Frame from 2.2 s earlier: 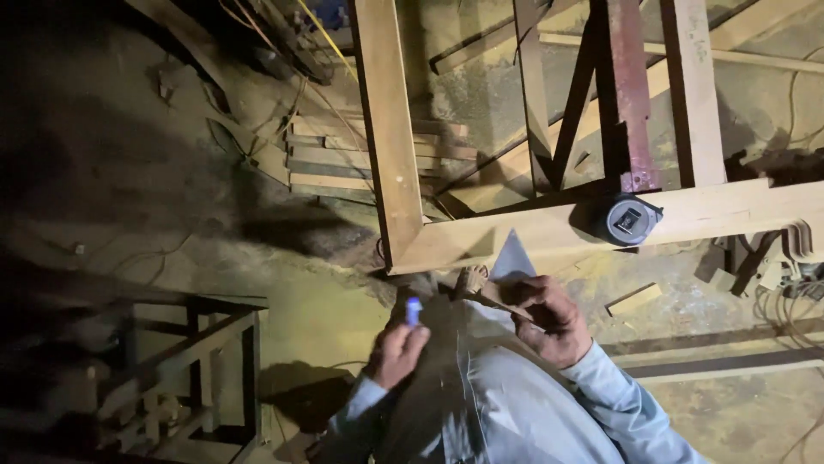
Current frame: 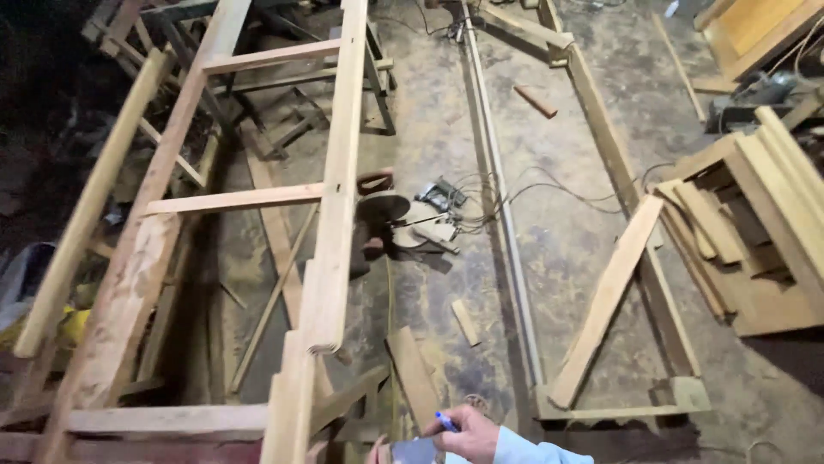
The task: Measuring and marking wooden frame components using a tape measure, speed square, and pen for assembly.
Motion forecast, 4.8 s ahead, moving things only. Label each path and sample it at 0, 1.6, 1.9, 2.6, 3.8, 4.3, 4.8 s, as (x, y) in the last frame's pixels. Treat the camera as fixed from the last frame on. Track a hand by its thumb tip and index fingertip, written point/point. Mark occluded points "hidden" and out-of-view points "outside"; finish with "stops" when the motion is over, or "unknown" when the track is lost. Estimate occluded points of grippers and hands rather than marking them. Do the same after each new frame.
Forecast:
metal speed square with wooden base: (409, 452) hidden (426, 55) (351, 18) outside outside outside
blue pen: (445, 421) (428, 90) (447, 34) outside outside stops
right hand: (437, 438)/(427, 439) (426, 93)/(422, 99) (443, 38)/(438, 43) outside outside outside outside

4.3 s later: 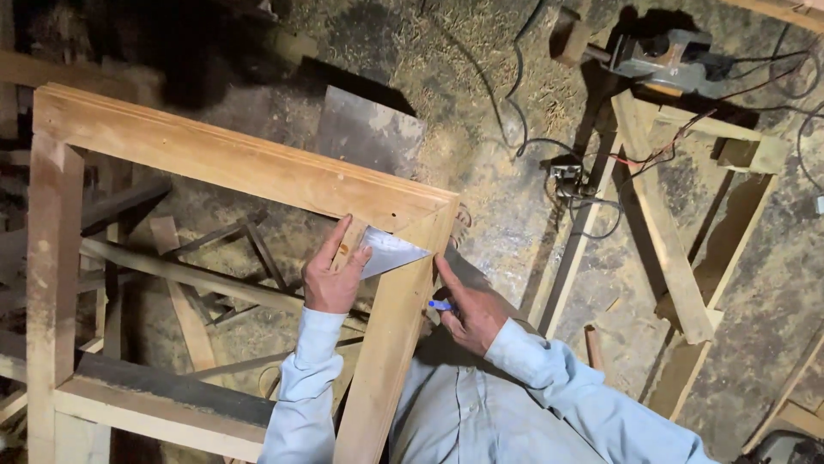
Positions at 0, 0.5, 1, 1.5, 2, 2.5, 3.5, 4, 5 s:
metal speed square with wooden base: (381, 251) (383, 252) (382, 254) (379, 319) (376, 407) (372, 444) (472, 446) outside outside
blue pen: (439, 305) (447, 300) (448, 297) (522, 270) (483, 304) (448, 277) (472, 334) (468, 436) (417, 425)
left hand: (365, 248)/(346, 218) (369, 252)/(347, 222) (370, 253)/(345, 225) (366, 316)/(343, 291) (360, 411)/(350, 387) (350, 438)/(369, 411) (475, 463)/outside outside outside
right hand: (445, 314)/(441, 257) (450, 307)/(437, 257) (454, 306)/(440, 257) (516, 282)/(506, 260) (475, 313)/(473, 319) (462, 283)/(432, 251) (485, 333)/(465, 339) (468, 445)/(466, 435) (418, 432)/(414, 426)

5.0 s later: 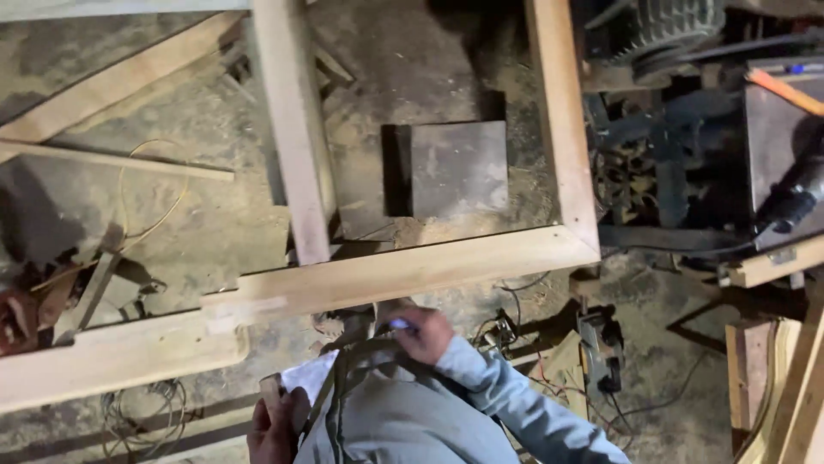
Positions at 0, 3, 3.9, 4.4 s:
metal speed square with wooden base: (301, 380) outside outside outside
blue pen: (400, 324) outside outside outside
right hand: (398, 328)/(394, 321) outside outside outside

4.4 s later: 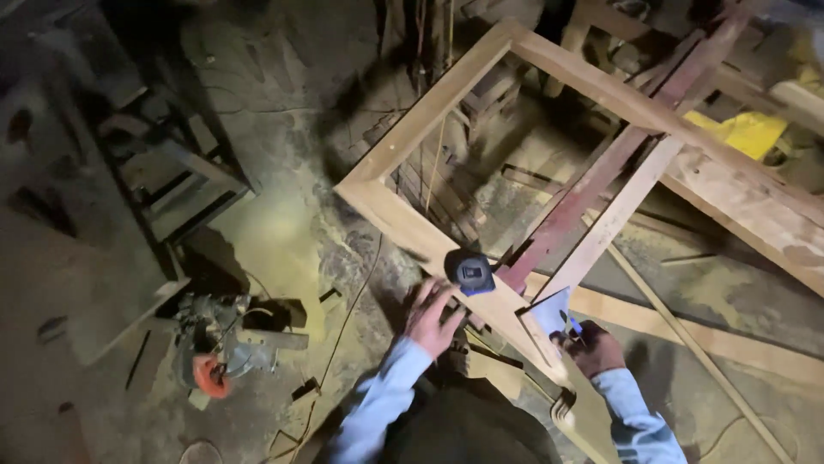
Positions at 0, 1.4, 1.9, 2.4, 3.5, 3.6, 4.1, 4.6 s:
blue pen: (573, 325) (348, 229) (568, 114) (491, 131) (387, 147) (389, 161) (356, 156) (339, 133)
black and blue tape measure: (471, 272) hidden (434, 223) (402, 191) (293, 226) (289, 232) (287, 230) (285, 210)
right hand: (558, 340)/(570, 335) (333, 244)/(342, 248) (564, 128)/(563, 109) (480, 127)/(479, 141) (362, 169)/(361, 160) (364, 181)/(363, 172) (344, 162)/(332, 165) (335, 151)/(317, 131)

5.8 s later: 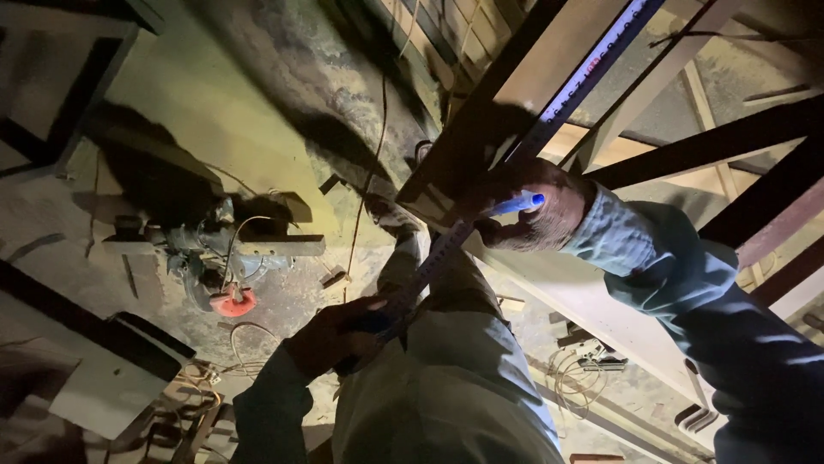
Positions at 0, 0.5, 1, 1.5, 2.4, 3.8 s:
blue pen: (512, 205) (514, 205) (659, 336) (603, 399) (369, 335) (365, 261)
black and blue tape measure: (368, 325) (369, 325) (373, 338) (366, 303) (402, 127) (511, 120)
left hand: (376, 343)/(384, 303) (374, 344)/(384, 304) (388, 364)/(404, 322) (351, 325)/(384, 280) (360, 136)/(403, 167) (464, 128)/(471, 149)
right hand: (482, 232)/(476, 221) (500, 235)/(496, 210) (667, 325)/(634, 310) (594, 351)/(601, 368) (393, 288)/(404, 288) (410, 248)/(429, 243)

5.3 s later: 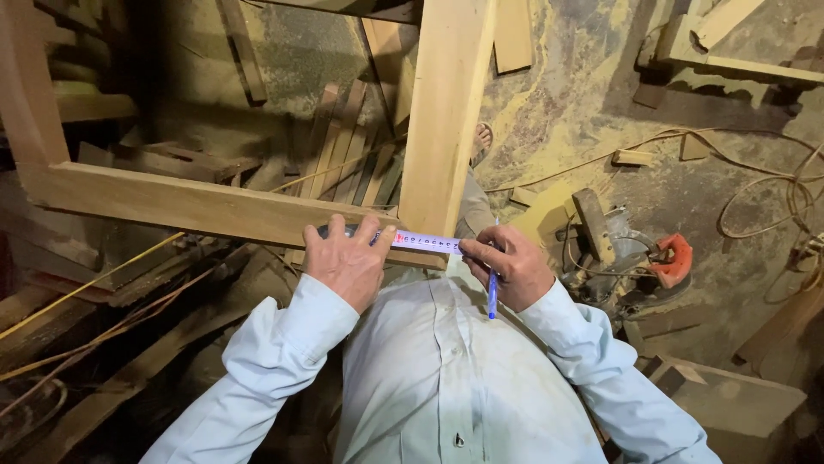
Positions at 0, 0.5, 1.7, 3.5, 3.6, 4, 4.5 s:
metal speed square with wooden base: hidden hidden hidden hidden hidden (560, 193) (421, 303)
blue pen: (493, 291) (505, 258) (496, 257) hidden hidden (631, 207) (467, 272)
black and blue tape measure: (350, 235) (352, 232) (349, 231) (221, 210) (218, 208) (225, 236) (213, 246)
left hand: (372, 263)/(386, 234) (375, 251)/(387, 229) (379, 245)/(384, 231) (260, 207)/(223, 179) (258, 204)/(220, 175) (266, 229)/(232, 198) (413, 332)/(422, 314)
right hand: (471, 255)/(462, 246) (467, 244)/(458, 239) (456, 243)/(453, 241) unknown

